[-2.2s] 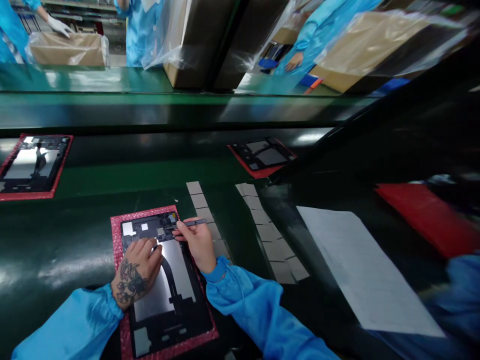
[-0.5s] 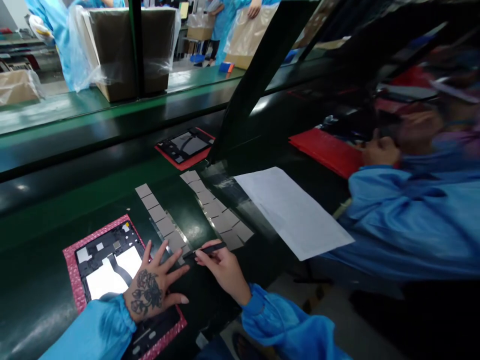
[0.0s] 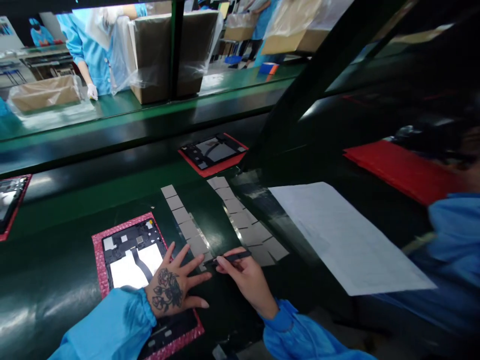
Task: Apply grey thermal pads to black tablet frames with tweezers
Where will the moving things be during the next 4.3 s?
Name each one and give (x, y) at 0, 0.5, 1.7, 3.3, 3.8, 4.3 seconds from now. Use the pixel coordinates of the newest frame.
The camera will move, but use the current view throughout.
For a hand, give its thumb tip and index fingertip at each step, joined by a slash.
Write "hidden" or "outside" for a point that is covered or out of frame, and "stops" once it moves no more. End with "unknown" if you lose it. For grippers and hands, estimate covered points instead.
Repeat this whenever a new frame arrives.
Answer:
black tablet frame on red bubble wrap: (144, 285) (144, 285) (144, 285) (99, 238) (70, 195) (48, 206)
black tablet frame on red bubble wrap: (213, 153) (213, 153) (213, 153) (213, 153) (185, 168) (179, 167)
black tweezers: (231, 257) (213, 231) (150, 234) (208, 213) hidden hidden
small grey thermal pad: (204, 266) (184, 239) (133, 245) hidden hidden hidden
left hand: (211, 310)/(212, 276) (169, 279)/(173, 259) (131, 258)/(128, 240) (86, 231)/(82, 230) (52, 186)/(51, 191) (127, 216)/(132, 210)
right hand: (220, 260)/(226, 259) (199, 230)/(210, 229) (136, 234)/(148, 234) (199, 201)/(196, 210) (200, 164)/(211, 164) (199, 158)/(207, 158)

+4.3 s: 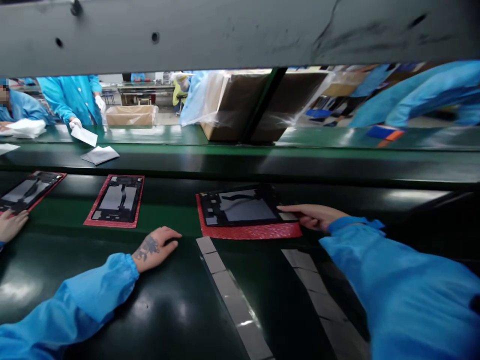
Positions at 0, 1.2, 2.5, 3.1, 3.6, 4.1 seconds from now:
black tablet frame on red bubble wrap: (246, 210) (154, 336) outside (197, 349) (196, 339) (196, 339)
narrow strip of grey thermal pads: (233, 297) (233, 297) (206, 291) (243, 301) (249, 289) (249, 289)
left hand: (177, 243)/(184, 238) (132, 331)/(134, 303) outside/(130, 331) (174, 331)/(167, 304) (147, 323)/(142, 301) outside
right hand: (277, 208)/(291, 213) outside (225, 346)/(215, 326) (263, 327)/(254, 304) outside/(297, 356) outside

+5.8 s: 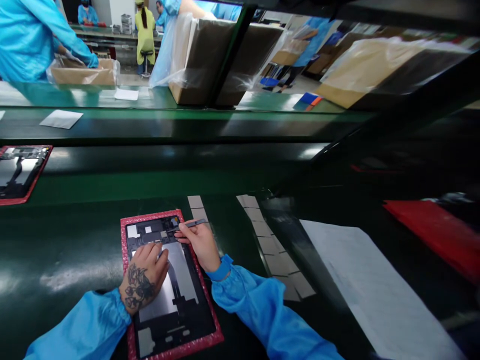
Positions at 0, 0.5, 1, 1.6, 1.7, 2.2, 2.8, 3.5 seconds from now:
black tweezers: (188, 225) (188, 224) (231, 222) (257, 273) (256, 273) (257, 273) (194, 221) (173, 223)
small grey thermal pad: hidden hidden hidden (220, 271) (220, 271) (225, 269) (167, 230) (153, 233)
left hand: (166, 261)/(169, 253) (166, 261)/(168, 252) (166, 256)/(169, 242) (219, 315)/(226, 279) (218, 314)/(225, 278) (213, 304)/(224, 276) (145, 248)/(148, 235) (143, 248)/(147, 236)
right hand: (180, 223)/(182, 225) (179, 223)/(182, 225) (222, 222)/(223, 220) (249, 271)/(247, 270) (247, 272)/(246, 271) (254, 267)/(251, 267) (187, 220)/(189, 221) (163, 221)/(168, 223)

